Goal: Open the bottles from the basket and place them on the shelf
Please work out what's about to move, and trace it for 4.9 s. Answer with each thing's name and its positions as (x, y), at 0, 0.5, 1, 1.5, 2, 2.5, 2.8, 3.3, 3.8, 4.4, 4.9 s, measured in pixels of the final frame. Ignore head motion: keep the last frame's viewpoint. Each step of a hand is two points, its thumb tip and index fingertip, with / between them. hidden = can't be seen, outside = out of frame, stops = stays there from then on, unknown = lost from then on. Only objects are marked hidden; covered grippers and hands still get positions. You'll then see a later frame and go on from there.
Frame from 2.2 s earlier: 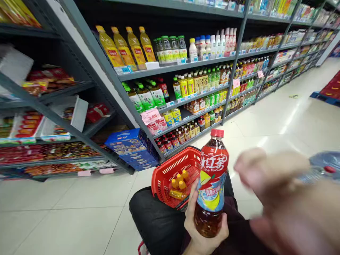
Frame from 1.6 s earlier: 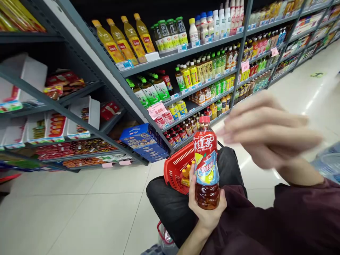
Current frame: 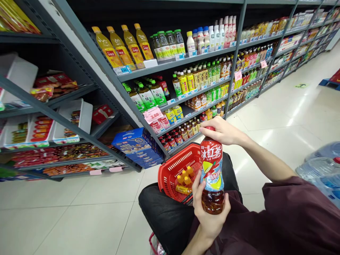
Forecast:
iced tea bottle with red cap: (212, 171) (212, 171) (212, 171) (212, 170) (210, 170) (208, 168) (210, 169) (211, 169) (211, 167) (209, 160) (205, 163)
left hand: (221, 193)/(204, 182) (222, 193)/(204, 182) (223, 194)/(203, 181) (224, 194)/(203, 180) (219, 202)/(197, 175) (190, 190)/(209, 177) (200, 186)/(218, 185) (214, 196)/(220, 202) (196, 185)/(221, 187) (217, 183)/(197, 170) (203, 184)/(194, 179)
right hand: (199, 130)/(210, 137) (199, 130)/(210, 136) (199, 130)/(210, 136) (199, 129)/(209, 136) (201, 127)/(214, 132) (202, 130)/(217, 135) (202, 130)/(217, 135) (203, 127)/(217, 131) (201, 125)/(214, 130) (199, 127)/(209, 131) (199, 128)/(210, 132)

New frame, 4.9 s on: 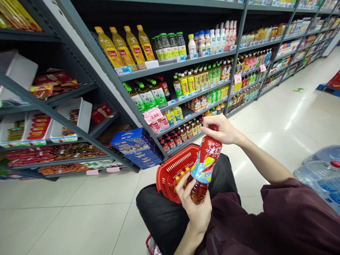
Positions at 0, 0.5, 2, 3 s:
iced tea bottle with red cap: (206, 164) (203, 169) (195, 147) (175, 93)
left hand: (202, 185)/(194, 180) (201, 189)/(209, 196) (151, 185)/(150, 184) (139, 185)/(142, 188)
right hand: (200, 129)/(210, 134) (201, 124)/(214, 132) (191, 154)/(196, 147) (169, 97)/(181, 87)

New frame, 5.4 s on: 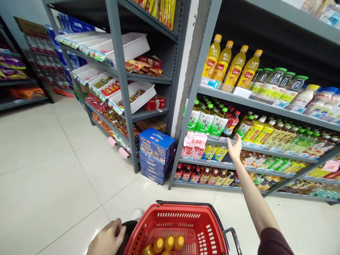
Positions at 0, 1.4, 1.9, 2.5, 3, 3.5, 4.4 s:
orange juice bottle with yellow cap: (165, 253) hidden hidden hidden outside outside hidden
left hand: (120, 225)/(119, 235) (115, 240)/(116, 244) (106, 243)/(109, 248) outside outside outside unknown

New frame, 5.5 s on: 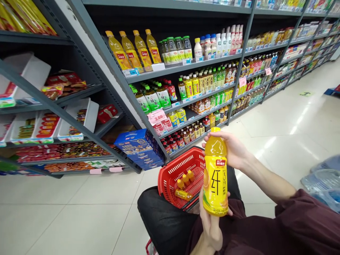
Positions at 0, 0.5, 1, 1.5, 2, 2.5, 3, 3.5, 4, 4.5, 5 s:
orange juice bottle with yellow cap: (216, 173) (215, 173) (215, 172) (215, 170) (213, 165) (214, 168) (215, 174) (216, 172) (213, 170) (212, 169) (216, 170)
left hand: (211, 208)/(205, 185) (211, 207)/(207, 184) (212, 207)/(210, 189) (215, 200)/(217, 191) (220, 197)/(198, 182) (218, 205)/(199, 184) (199, 207)/(233, 209) (205, 195)/(231, 198) (214, 198)/(216, 229) (216, 199)/(225, 216) (202, 192)/(223, 193)

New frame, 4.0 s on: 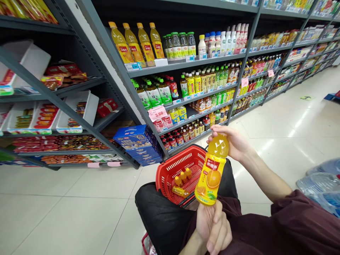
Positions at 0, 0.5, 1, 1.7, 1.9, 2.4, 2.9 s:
orange juice bottle with yellow cap: (212, 167) (212, 166) (216, 168) (216, 167) (213, 170) (214, 176) (212, 170)
left hand: (212, 195)/(213, 224) (215, 196)/(224, 212) (200, 188)/(222, 190) (220, 199)/(204, 182) (209, 198)/(211, 198) (215, 210)/(228, 218) (205, 200)/(214, 203)
right hand: (213, 130)/(211, 128) (213, 132)/(211, 130) (216, 132)/(213, 129) (209, 136)/(208, 133) (209, 136)/(207, 134) (207, 142)/(208, 140) (207, 133)/(212, 135)

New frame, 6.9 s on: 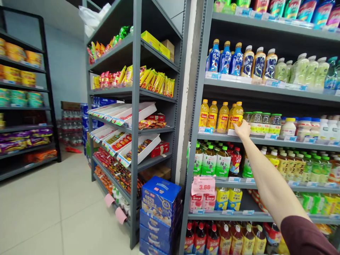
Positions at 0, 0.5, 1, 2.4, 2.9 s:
right hand: (233, 124)/(239, 122) (239, 125)/(242, 123) (233, 172)/(229, 161) unknown

